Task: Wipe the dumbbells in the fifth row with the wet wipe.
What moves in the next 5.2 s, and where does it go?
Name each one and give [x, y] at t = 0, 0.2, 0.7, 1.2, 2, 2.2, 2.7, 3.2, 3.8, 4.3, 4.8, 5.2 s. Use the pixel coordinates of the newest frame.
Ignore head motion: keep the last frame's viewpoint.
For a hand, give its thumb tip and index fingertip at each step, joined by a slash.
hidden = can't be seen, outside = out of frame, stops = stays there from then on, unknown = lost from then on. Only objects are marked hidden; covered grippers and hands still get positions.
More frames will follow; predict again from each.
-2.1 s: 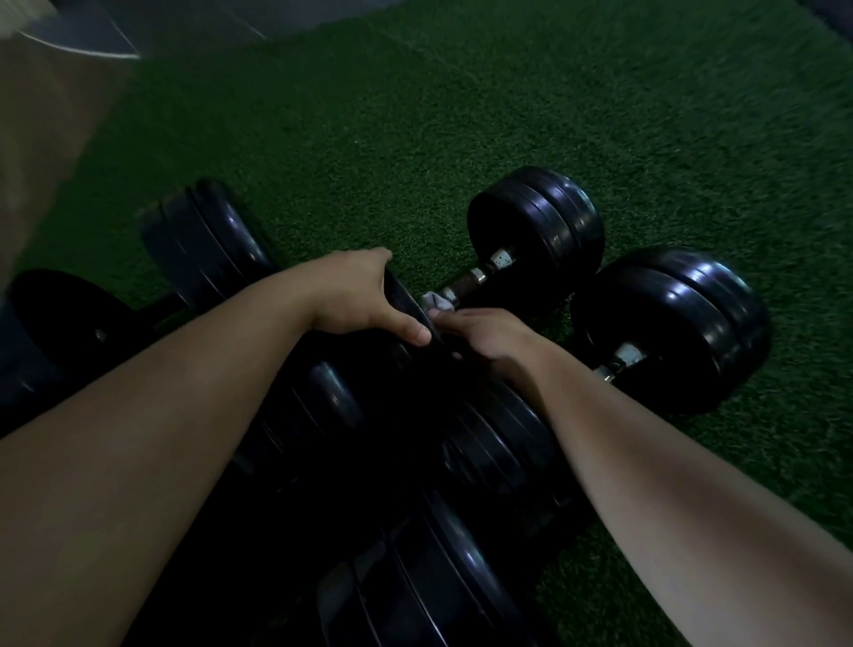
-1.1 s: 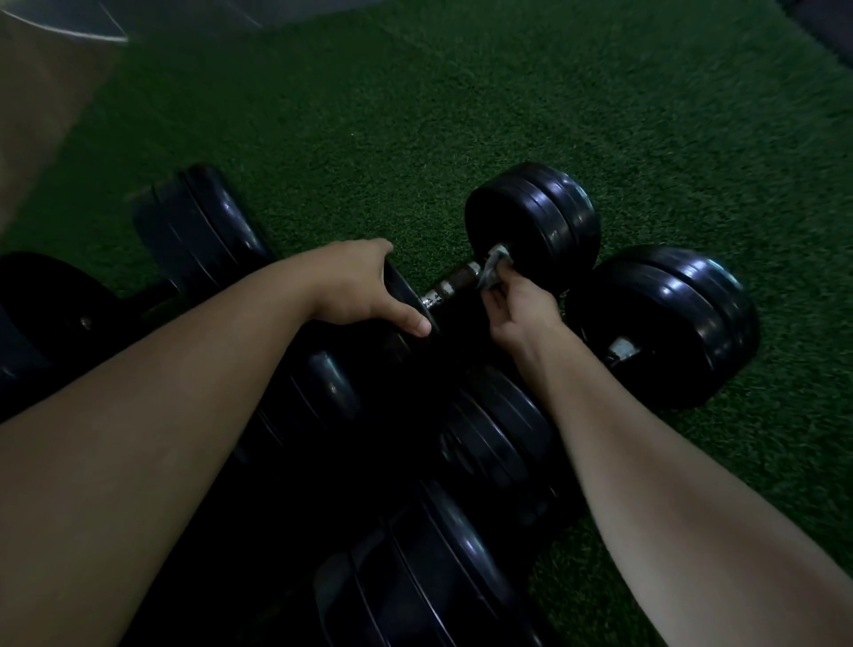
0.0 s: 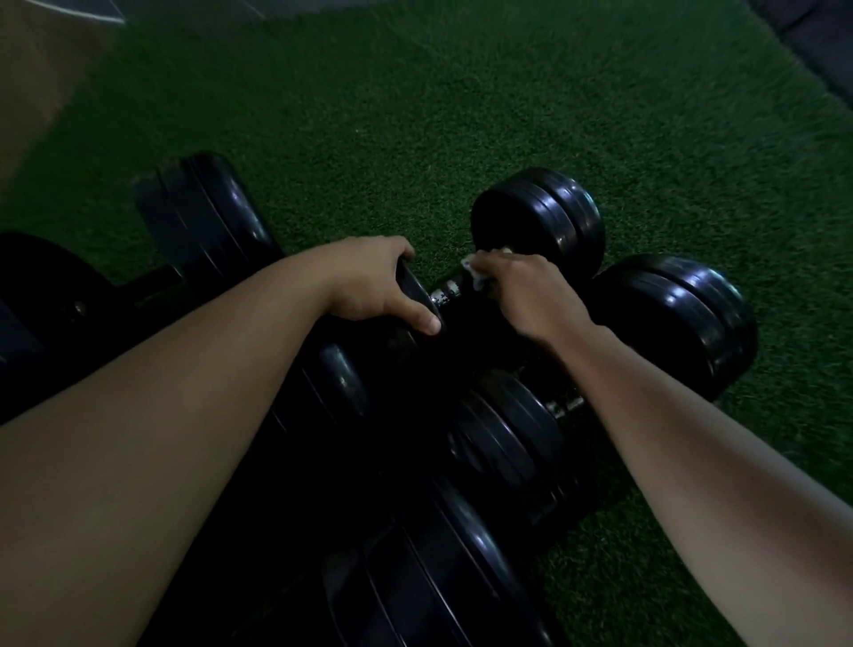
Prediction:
crumpled white wet wipe: [475, 271] [450, 291] hidden hidden [473, 274] [485, 267] [495, 272] [537, 297] [596, 335] [629, 366] [623, 358] [622, 359]
left hand: [442, 327]/[415, 247] [441, 327]/[418, 247] [443, 331]/[418, 250] [442, 330]/[419, 249] [441, 326]/[419, 246] [441, 325]/[419, 246] [440, 327]/[413, 267] [526, 306]/[527, 272] [600, 337]/[598, 323] [643, 355]/[621, 362] [640, 357]/[613, 345] [634, 361]/[600, 334]
right hand: [490, 282]/[466, 264] [463, 300]/[445, 277] [437, 314]/[433, 311] [430, 312]/[432, 313] [489, 278]/[484, 270] [506, 272]/[508, 275] [510, 279]/[504, 270] [537, 317]/[561, 293] [685, 346]/[676, 324] [701, 365]/[693, 322] [699, 361]/[696, 319] [696, 359]/[692, 320]

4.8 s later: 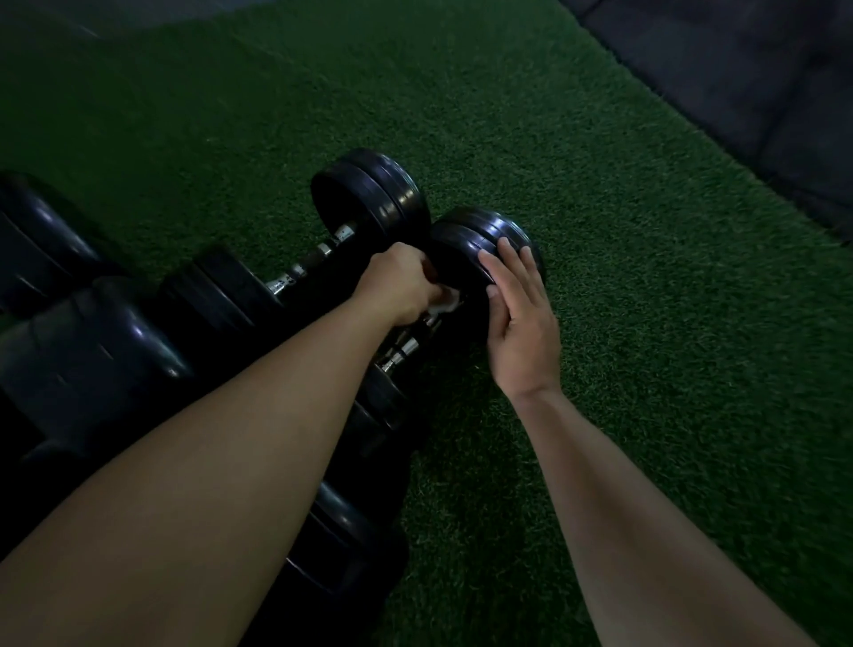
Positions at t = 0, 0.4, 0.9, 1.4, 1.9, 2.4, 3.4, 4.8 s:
crumpled white wet wipe: [445, 300] [449, 302] [425, 313] [400, 333] [402, 328] [415, 315] [405, 377] [447, 340]
left hand: [457, 296]/[436, 291] [456, 301]/[430, 286] [436, 308]/[424, 307] [410, 328]/[399, 327] [415, 330]/[399, 329] [426, 319]/[412, 320] [418, 383]/[392, 363] [384, 316]/[401, 318]
right hand: [494, 288]/[486, 254] [491, 287]/[483, 255] [493, 288]/[485, 255] [491, 287]/[483, 255] [493, 287]/[484, 255] [491, 287]/[483, 257] [491, 285]/[484, 256] [455, 341]/[459, 346]

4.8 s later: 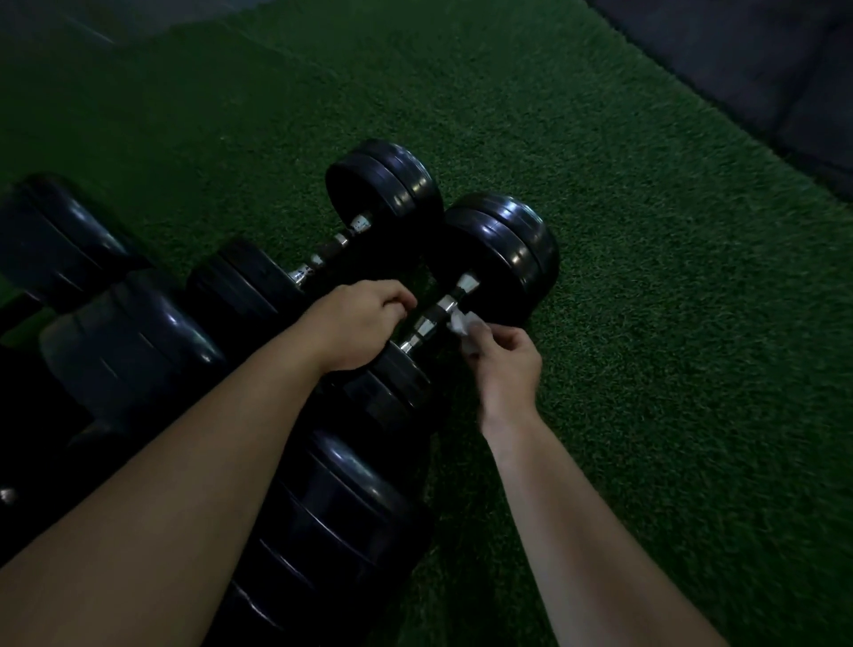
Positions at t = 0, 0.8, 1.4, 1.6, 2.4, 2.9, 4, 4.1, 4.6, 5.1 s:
crumpled white wet wipe: [464, 324] [461, 295] [468, 296] [461, 299] [456, 303] [451, 304] [429, 353] [433, 350] [431, 344] [455, 315]
left hand: [403, 302]/[418, 304] [404, 304]/[411, 308] [404, 302]/[409, 311] stops
right hand: [472, 325]/[475, 330] [464, 294]/[464, 298] [466, 296]/[452, 292] [455, 302]/[446, 296] [466, 309]/[467, 294] [459, 305]/[461, 293] [426, 350]/[422, 348] [423, 345]/[421, 336] [437, 337]/[434, 329] [460, 303]/[444, 305]

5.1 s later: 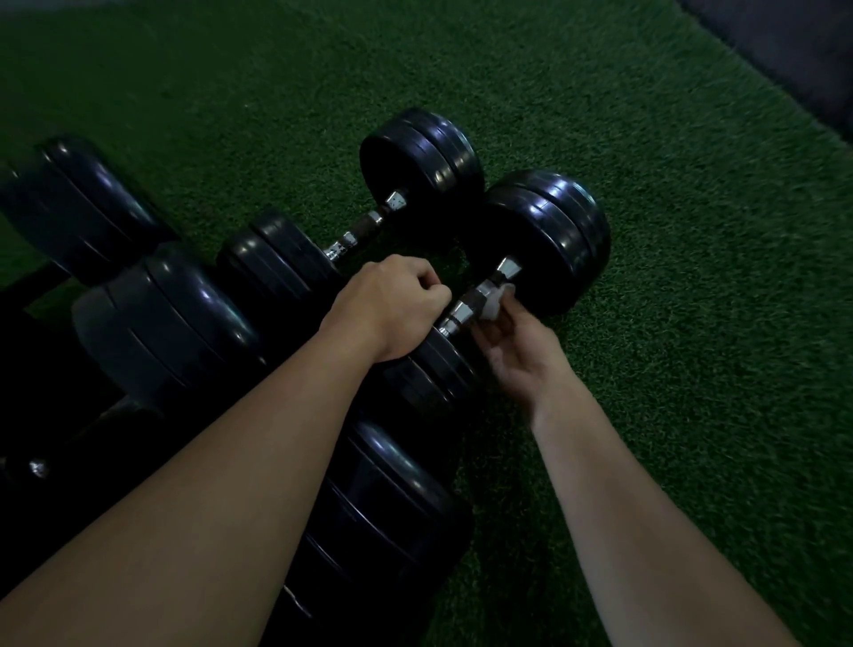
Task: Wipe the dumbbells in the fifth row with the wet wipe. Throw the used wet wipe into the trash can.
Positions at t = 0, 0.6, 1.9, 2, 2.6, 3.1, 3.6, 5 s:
crumpled white wet wipe: [494, 302] [498, 277] [462, 323] [459, 327] [480, 275] [377, 279] hidden hidden
left hand: [440, 284]/[445, 296] [438, 283]/[443, 296] [435, 275]/[436, 260] [441, 273]/[439, 257] [475, 295]/[471, 266] [387, 287]/[384, 265] unknown
right hand: [501, 289]/[483, 290] [503, 290]/[499, 269] [464, 346]/[442, 326] [476, 341]/[460, 314] [496, 277]/[496, 261] [398, 262]/[388, 256] unknown

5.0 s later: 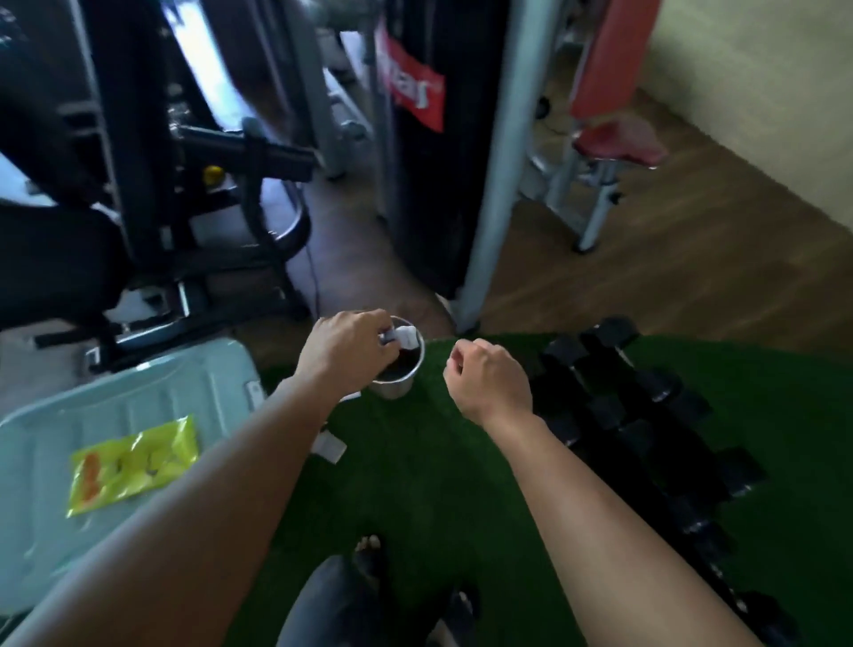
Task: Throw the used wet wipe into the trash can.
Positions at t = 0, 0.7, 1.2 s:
crumpled white wet wipe: [403, 336] [332, 288] [369, 281]
left hand: [395, 337]/[386, 340] [322, 284]/[319, 291] [365, 283]/[359, 282]
right hand: [451, 354]/[457, 363] [375, 276]/[380, 283] [404, 275]/[408, 283]

